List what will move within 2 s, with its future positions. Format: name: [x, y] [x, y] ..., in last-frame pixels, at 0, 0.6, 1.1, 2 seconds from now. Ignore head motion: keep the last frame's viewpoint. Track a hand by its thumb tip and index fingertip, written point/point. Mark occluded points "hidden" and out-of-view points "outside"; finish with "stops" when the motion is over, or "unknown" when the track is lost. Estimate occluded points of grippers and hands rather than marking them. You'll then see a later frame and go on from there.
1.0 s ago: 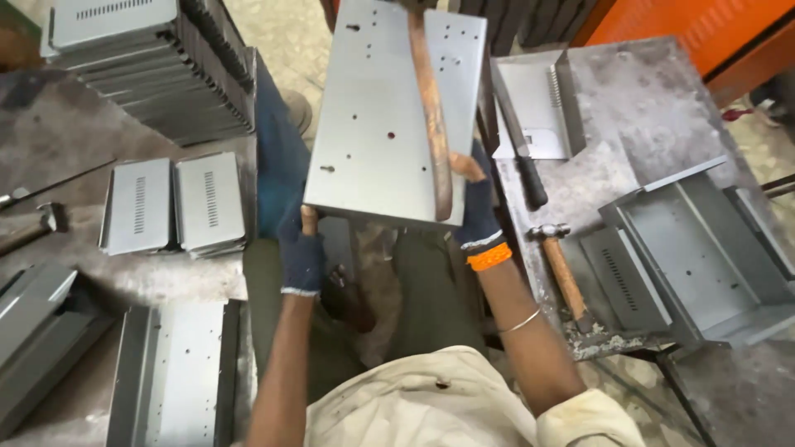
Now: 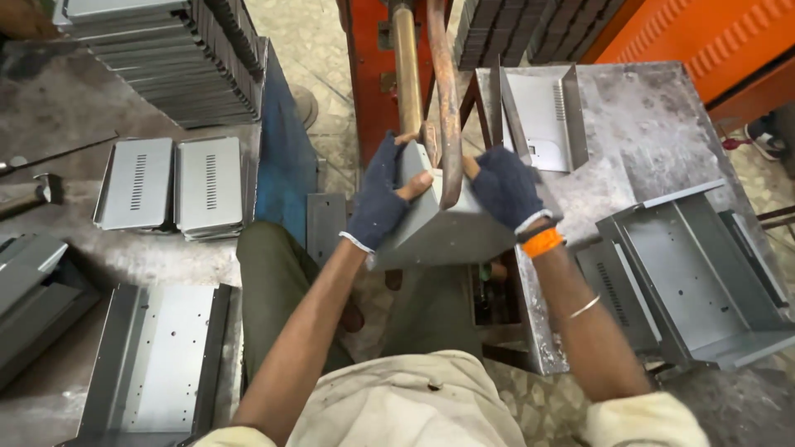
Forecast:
gray sheet metal enclosure: [450, 214] [530, 187] stops
left hand: [435, 172]/[413, 134] [437, 221]/[422, 167] [438, 216]/[422, 158] [441, 219]/[427, 163]
right hand: [459, 159]/[474, 184] [482, 174]/[496, 178] [484, 163]/[507, 185] [486, 172]/[502, 190]

